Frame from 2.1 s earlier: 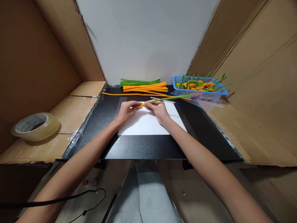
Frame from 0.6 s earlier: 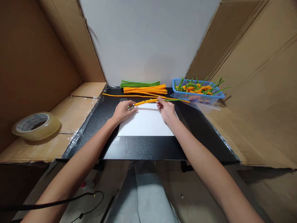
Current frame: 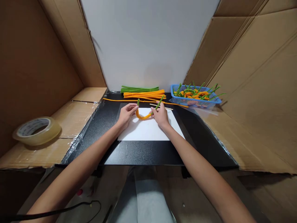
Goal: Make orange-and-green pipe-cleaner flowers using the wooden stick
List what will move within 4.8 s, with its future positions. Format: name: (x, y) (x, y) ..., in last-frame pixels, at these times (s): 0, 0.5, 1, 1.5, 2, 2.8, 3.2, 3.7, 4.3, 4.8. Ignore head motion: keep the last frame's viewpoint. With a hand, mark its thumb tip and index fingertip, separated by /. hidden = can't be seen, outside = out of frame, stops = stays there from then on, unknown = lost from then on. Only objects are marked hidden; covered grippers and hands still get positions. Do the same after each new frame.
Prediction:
left hand: (140, 107)/(138, 106) (128, 102)/(128, 105) (142, 108)/(142, 111) (145, 111)/(144, 113) (145, 111)/(141, 109) (142, 111)/(141, 110) (145, 112)/(144, 110) (143, 110)/(141, 109) (146, 113)/(144, 111) (144, 112)/(143, 111)
right hand: (151, 107)/(155, 102) (147, 106)/(148, 107) (146, 107)/(142, 101) (146, 110)/(140, 109) (151, 108)/(150, 104) (151, 108)/(145, 106) (150, 108)/(144, 109) (153, 106)/(147, 107) (149, 109)/(144, 110) (151, 108)/(149, 109)

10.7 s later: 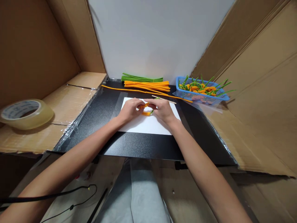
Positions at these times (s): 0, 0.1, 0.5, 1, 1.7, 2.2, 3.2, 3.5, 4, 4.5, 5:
orange-and-green pipe-cleaner flower: (147, 110) (146, 110) (147, 106) (148, 98) (143, 105) (144, 106) (142, 106) (144, 102) (142, 95) (144, 98) (144, 100)
left hand: (142, 107)/(144, 108) (142, 107)/(144, 107) (142, 101)/(140, 105) (127, 97)/(127, 100) (142, 108)/(139, 107) (138, 104)/(137, 108) (145, 106)/(144, 105) (140, 100)/(141, 95) (146, 99)/(141, 94) (146, 101)/(143, 98) (146, 102)/(144, 100)
right hand: (151, 105)/(143, 101) (149, 106)/(142, 102) (153, 100)/(150, 96) (165, 100)/(163, 102) (152, 103)/(151, 100) (156, 107)/(148, 106) (148, 105)/(144, 105) (149, 102)/(147, 103) (144, 101)/(142, 102) (147, 100)/(145, 103) (148, 100)/(145, 102)

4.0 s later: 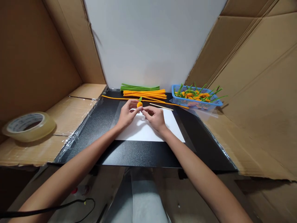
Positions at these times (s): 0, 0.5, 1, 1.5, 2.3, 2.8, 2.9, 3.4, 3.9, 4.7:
orange-and-green pipe-cleaner flower: (140, 105) (142, 107) (143, 109) (142, 110) (139, 114) (135, 112) (134, 113) stops
left hand: (143, 108)/(140, 104) (144, 110)/(141, 107) (144, 111)/(142, 108) (142, 112)/(141, 111) (139, 109)/(139, 111) (133, 98)/(138, 113) (134, 98)/(136, 114) (138, 103)/(132, 113) (138, 102)/(134, 112) (138, 101)/(134, 113)
right hand: (142, 110)/(140, 111) (145, 109)/(143, 111) (146, 109)/(143, 111) (146, 110)/(144, 109) (143, 116)/(140, 117) (140, 113)/(138, 117) (139, 114)/(138, 118) (137, 116)/(136, 120) (138, 116)/(138, 119) (135, 116)/(135, 118)

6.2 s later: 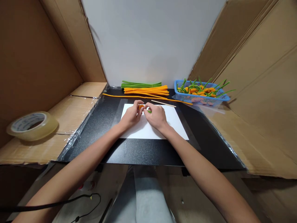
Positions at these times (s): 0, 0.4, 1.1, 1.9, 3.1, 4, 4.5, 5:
orange-and-green pipe-cleaner flower: (142, 108) (143, 107) (141, 108) (144, 108) (144, 114) (143, 112) (141, 103) (147, 107)
left hand: (144, 110)/(144, 105) (142, 109)/(142, 105) (140, 109)/(139, 110) (144, 112)/(143, 114) (144, 118)/(137, 121) (142, 110)/(135, 119) (139, 103)/(132, 111) (145, 108)/(140, 117)
right hand: (145, 109)/(143, 110) (143, 110)/(142, 110) (150, 106)/(149, 106) (153, 100)/(155, 95) (154, 108)/(155, 108) (158, 105)/(157, 104) (158, 101)/(157, 97) (152, 101)/(148, 101)

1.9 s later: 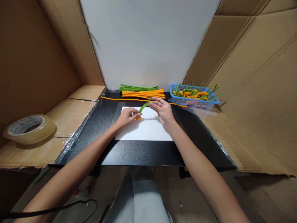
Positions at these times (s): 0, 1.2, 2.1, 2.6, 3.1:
left hand: (142, 114)/(141, 116) (141, 120)/(134, 124) (140, 113)/(133, 121) (136, 105)/(130, 114) (143, 111)/(137, 119)
right hand: (150, 103)/(152, 98) (151, 110)/(152, 111) (154, 108)/(154, 107) (155, 104)/(154, 100) (149, 104)/(146, 104)

